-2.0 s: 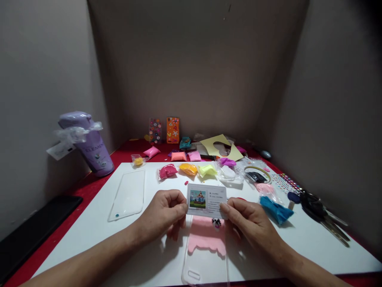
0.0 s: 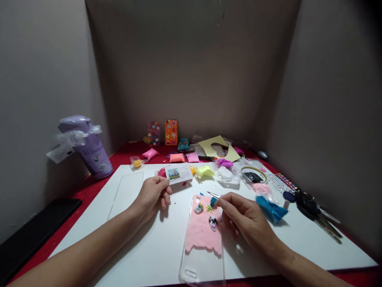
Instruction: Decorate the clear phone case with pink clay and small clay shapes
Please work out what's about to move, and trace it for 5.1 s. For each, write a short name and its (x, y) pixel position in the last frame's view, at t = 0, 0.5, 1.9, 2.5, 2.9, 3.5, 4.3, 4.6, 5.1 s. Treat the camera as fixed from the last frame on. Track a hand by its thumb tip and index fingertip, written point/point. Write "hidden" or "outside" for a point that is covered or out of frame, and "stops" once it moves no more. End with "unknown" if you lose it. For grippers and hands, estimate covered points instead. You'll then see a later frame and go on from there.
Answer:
small white picture card: (179, 173) (180, 174) (179, 187) (179, 183) stops
left hand: (171, 179)/(170, 189) (170, 184)/(169, 183) (174, 189)/(175, 191) (174, 195)/(179, 195) (167, 198)/(178, 194) (171, 198)/(180, 201) (172, 199)/(178, 204) stops
right hand: (218, 199)/(219, 212) (218, 200)/(217, 212) (230, 192)/(223, 202) stops

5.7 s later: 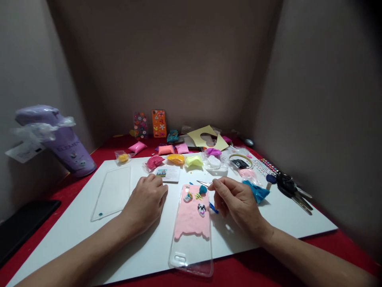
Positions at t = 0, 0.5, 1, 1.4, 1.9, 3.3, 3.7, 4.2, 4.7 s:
left hand: (165, 190)/(166, 196) (163, 190)/(166, 195) (164, 191)/(165, 197) (164, 191)/(164, 198) (161, 186)/(164, 190) (161, 186)/(164, 196) (168, 196)/(168, 204) (162, 192)/(166, 197) (157, 194)/(162, 199)
right hand: (215, 181)/(210, 192) (214, 181)/(210, 192) (214, 181)/(210, 192) (214, 182)/(211, 194) (213, 183)/(210, 194) (210, 192)/(209, 205) (210, 193)/(206, 204) (211, 195)/(207, 206) (210, 197)/(206, 208)

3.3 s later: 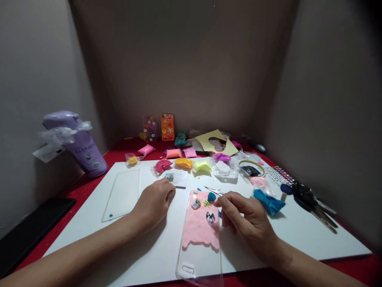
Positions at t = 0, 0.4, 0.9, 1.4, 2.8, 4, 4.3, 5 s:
left hand: (169, 190)/(172, 200) (176, 201)/(175, 209) (170, 197)/(174, 202) (165, 199)/(169, 203) (179, 201)/(175, 207) (184, 205)/(179, 209) stops

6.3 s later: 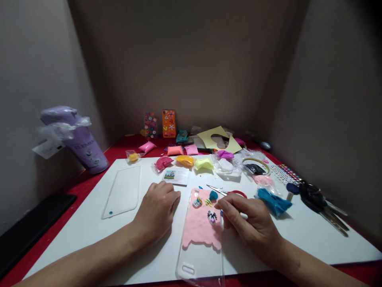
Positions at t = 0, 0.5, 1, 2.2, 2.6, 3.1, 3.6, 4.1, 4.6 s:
tiny decorative bead: hidden hidden (179, 194) (215, 219) (214, 217) (214, 217) (216, 218) (217, 216) hidden
left hand: (172, 197)/(175, 207) (174, 193)/(176, 199) (172, 192)/(176, 199) (219, 213)/(214, 241) (216, 212)/(215, 238) (216, 209)/(215, 235) (214, 209)/(218, 234) (215, 205)/(217, 230) (219, 201)/(233, 214)
right hand: (221, 204)/(217, 214) (222, 205)/(218, 217) (222, 206)/(223, 222) (224, 222)/(214, 223) (224, 222)/(219, 226) (222, 222)/(214, 217) (227, 222)/(221, 230) (228, 220)/(221, 224) (229, 211)/(226, 207)

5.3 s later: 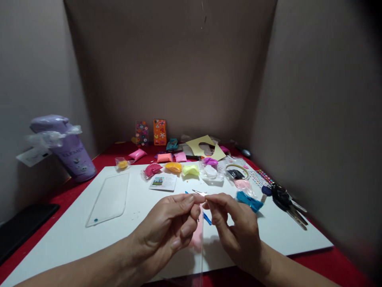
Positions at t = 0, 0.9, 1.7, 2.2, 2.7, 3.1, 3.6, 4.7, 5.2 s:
left hand: (197, 196)/(207, 203) (192, 219)/(185, 234) (181, 207)/(171, 216) (179, 202)/(170, 213) stops
right hand: (212, 207)/(205, 202) (223, 202)/(225, 211) outside/(264, 276) outside/(238, 275) outside/(234, 279) outside (238, 284)/outside (246, 234)/(236, 234) (252, 249)/(235, 237)

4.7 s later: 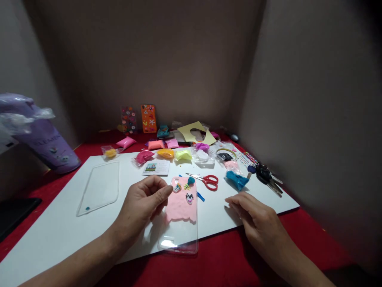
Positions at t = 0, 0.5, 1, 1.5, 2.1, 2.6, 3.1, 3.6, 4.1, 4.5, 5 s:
right hand: (234, 205)/(226, 206) (240, 216)/(225, 209) (242, 212)/(225, 205) (241, 208)/(232, 204) (232, 204)/(228, 213) (232, 204)/(229, 210) (237, 212)/(225, 207) (239, 216)/(223, 209) (244, 215)/(225, 212) (240, 213)/(224, 208) (239, 212)/(225, 206)

